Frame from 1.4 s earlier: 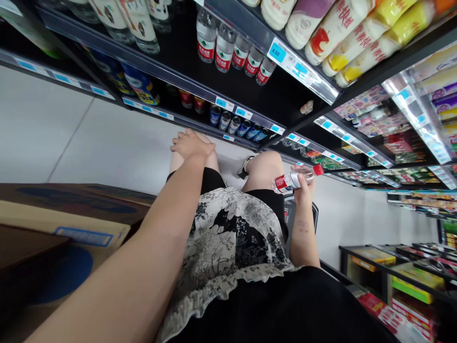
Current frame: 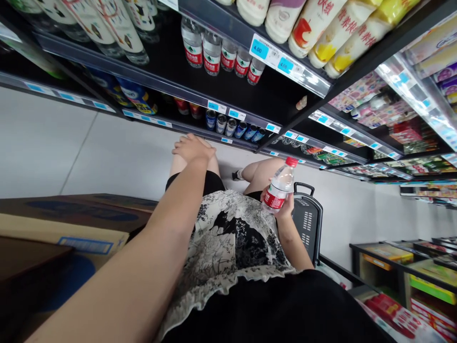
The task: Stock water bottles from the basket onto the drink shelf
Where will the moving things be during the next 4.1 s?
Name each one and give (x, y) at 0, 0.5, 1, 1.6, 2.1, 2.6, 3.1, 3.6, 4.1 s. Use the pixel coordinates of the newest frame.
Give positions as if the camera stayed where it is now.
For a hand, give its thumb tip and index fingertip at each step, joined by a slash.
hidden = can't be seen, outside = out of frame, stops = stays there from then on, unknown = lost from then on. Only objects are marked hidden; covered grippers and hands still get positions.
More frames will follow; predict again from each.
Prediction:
red-capped clear water bottle: (279, 186) (279, 180) (275, 179) (272, 177) (273, 179) (271, 176) (264, 177) (264, 177) (255, 179)
right hand: (291, 193)/(268, 184) (297, 178)/(265, 179) (280, 188)/(264, 174) (273, 187)/(263, 175) (282, 183)/(264, 179) (281, 184)/(267, 175) (258, 194)/(261, 179) (264, 186)/(260, 174) (246, 194)/(258, 177)

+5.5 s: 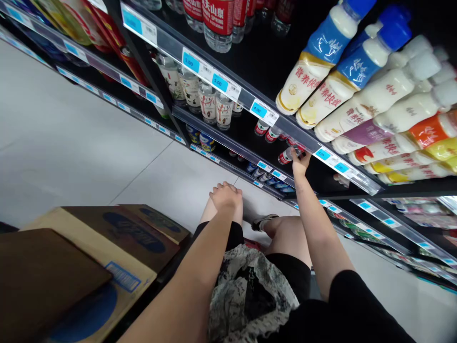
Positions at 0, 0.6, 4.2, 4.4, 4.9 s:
red-capped clear water bottle: (291, 153) (285, 147) (286, 138) stops
left hand: (237, 190)/(229, 188) (240, 190)/(232, 189) (247, 194)/(232, 189) (237, 190)/(222, 187) (231, 187)/(215, 186)

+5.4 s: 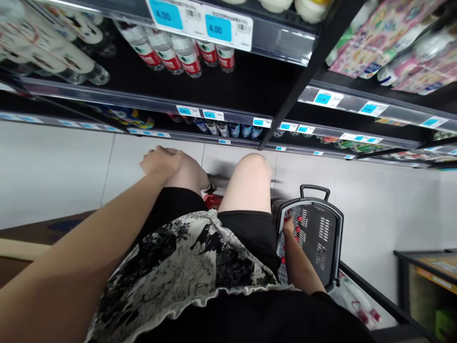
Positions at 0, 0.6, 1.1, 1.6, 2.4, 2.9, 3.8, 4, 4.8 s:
red-capped clear water bottle: hidden (295, 226) (316, 212) (263, 219) (256, 214) (265, 209) (261, 207) (264, 205) (268, 202)
left hand: (180, 153)/(164, 153) (191, 155)/(178, 152) (210, 161)/(195, 150) (200, 158)/(184, 150) (203, 159)/(185, 149) stops
right hand: (283, 216)/(287, 216) (290, 222)/(294, 218) (333, 224)/(342, 218) (270, 207)/(281, 201) (246, 214)/(264, 194) (256, 213)/(274, 190) (252, 209)/(269, 186) (255, 207)/(272, 184) (260, 206)/(279, 182)

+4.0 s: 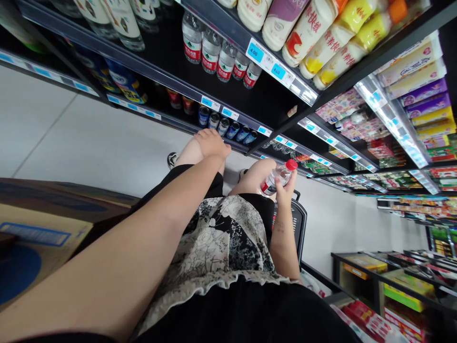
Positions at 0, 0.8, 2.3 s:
left hand: (225, 144)/(211, 131) (225, 144)/(210, 132) (214, 142)/(200, 134)

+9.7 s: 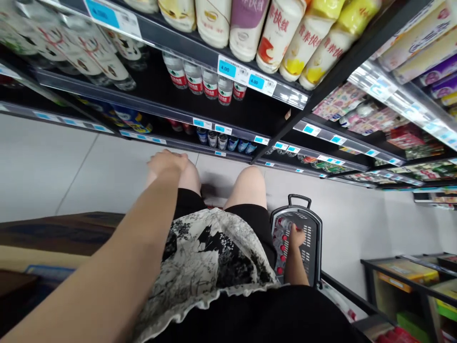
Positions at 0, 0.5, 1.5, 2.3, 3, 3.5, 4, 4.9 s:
red-capped clear water bottle: (295, 230) (323, 220) hidden (286, 215) (264, 223) (254, 211) (249, 207) (242, 212)
left hand: (184, 155)/(167, 157) (197, 157)/(182, 157) (208, 157)/(193, 151) stops
right hand: (295, 225)/(296, 229) (339, 227)/(339, 224) unknown

